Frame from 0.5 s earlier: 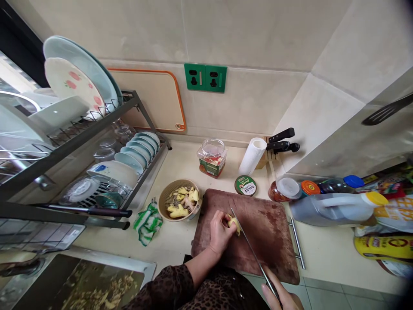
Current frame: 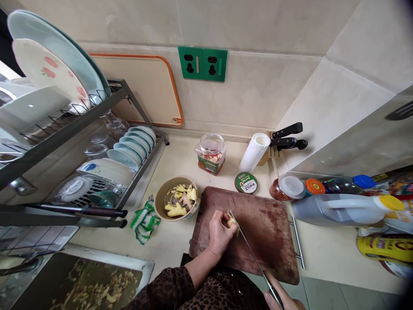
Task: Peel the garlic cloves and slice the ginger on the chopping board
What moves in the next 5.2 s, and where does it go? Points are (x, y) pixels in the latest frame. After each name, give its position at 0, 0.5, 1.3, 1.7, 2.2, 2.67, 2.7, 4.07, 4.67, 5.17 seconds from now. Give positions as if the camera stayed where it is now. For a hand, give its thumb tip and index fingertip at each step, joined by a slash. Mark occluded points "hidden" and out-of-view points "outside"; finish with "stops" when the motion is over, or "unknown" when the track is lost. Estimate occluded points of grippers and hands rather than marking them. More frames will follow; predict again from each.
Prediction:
cleaver with black handle: hidden (245, 229) (244, 246) (240, 233) (236, 223) (250, 250) (249, 251) hidden (243, 252) (235, 241)

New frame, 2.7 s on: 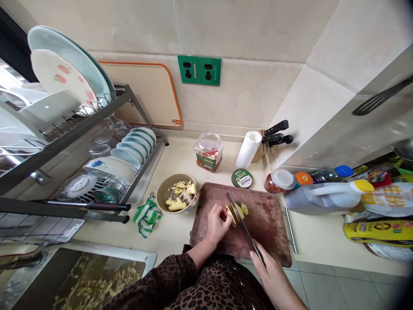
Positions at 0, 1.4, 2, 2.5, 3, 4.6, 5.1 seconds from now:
cleaver with black handle: (241, 220) hidden (239, 224) (236, 222) (233, 215) (241, 207) (236, 216)
left hand: (227, 215)/(227, 218) (227, 215)/(227, 215) (227, 216)/(227, 217) (228, 215)/(227, 216) (226, 216)/(227, 216) (228, 214)/(228, 213) (166, 195)/(170, 192)

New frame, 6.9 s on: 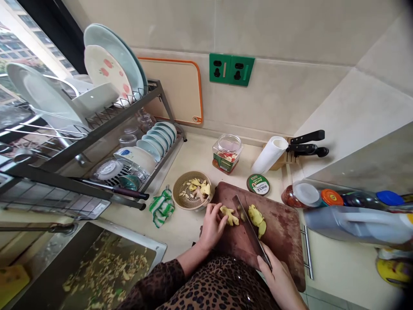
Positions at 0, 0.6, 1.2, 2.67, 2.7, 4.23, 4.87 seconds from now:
cleaver with black handle: (248, 226) (251, 239) (249, 239) (246, 235) (246, 235) (241, 222) (234, 213)
left hand: (226, 216)/(227, 206) (234, 217)/(229, 210) (233, 218)/(228, 212) (234, 216)/(227, 213) (234, 216)/(227, 213) (231, 214)/(227, 212) (231, 214)/(227, 212)
right hand: (258, 254)/(254, 241) (263, 275)/(256, 254) (264, 276)/(256, 256) (259, 267)/(251, 248) (259, 268)/(251, 248) (252, 248)/(245, 236) (242, 239)/(237, 230)

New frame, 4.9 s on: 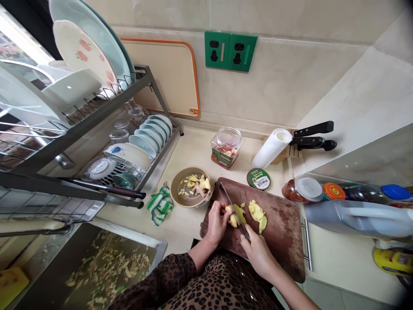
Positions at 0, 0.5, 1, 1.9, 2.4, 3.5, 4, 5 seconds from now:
cleaver with black handle: (234, 210) (248, 216) (248, 221) (249, 229) (240, 211) (239, 209) (247, 226) (237, 210)
branched peeled ginger piece: (232, 215) (230, 219) (233, 216) (239, 218) stops
left hand: (231, 211)/(227, 209) (236, 229)/(234, 220) (236, 211)/(235, 206) (239, 214)/(235, 209) stops
right hand: (243, 236)/(238, 227) (258, 243)/(251, 237) unknown

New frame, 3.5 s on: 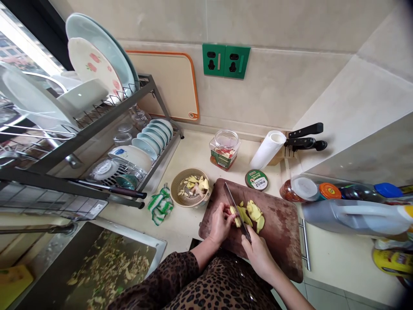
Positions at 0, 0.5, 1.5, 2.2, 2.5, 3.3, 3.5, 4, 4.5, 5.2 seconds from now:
cleaver with black handle: (236, 209) (244, 226) (234, 210) (244, 221) (243, 223) (239, 216) (236, 211) (236, 216) (249, 220) (240, 225)
large knobby peeled ginger piece: (203, 183) (203, 183) (203, 183) (203, 183) (203, 183) (203, 183) (203, 183) (203, 183) (203, 183) (196, 179)
left hand: (236, 215)/(232, 211) (235, 214)/(231, 211) (235, 215)/(231, 212) (233, 216)/(231, 214) (233, 216)/(231, 214) (234, 217)/(231, 214) (233, 217)/(231, 214) (233, 217)/(231, 215) (221, 208)/(221, 202) (197, 184)/(199, 175)
right hand: (244, 236)/(240, 226) (255, 257)/(248, 246) (243, 236)/(237, 227) (254, 249)/(249, 240) (255, 254)/(249, 244) (247, 242)/(241, 237) (245, 239)/(240, 234) (243, 243)/(240, 235) (258, 251)/(254, 241) (251, 253)/(247, 243)

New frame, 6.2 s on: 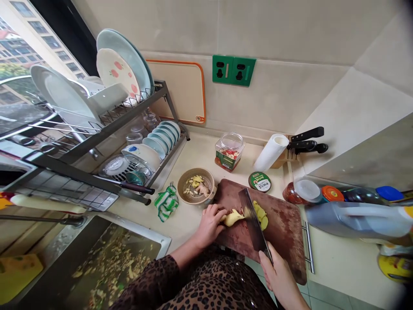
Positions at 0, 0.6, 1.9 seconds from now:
cleaver with black handle: (248, 226) (243, 233) (256, 220)
left hand: (227, 227)/(231, 212) (228, 225)/(224, 225) (238, 219)/(239, 215)

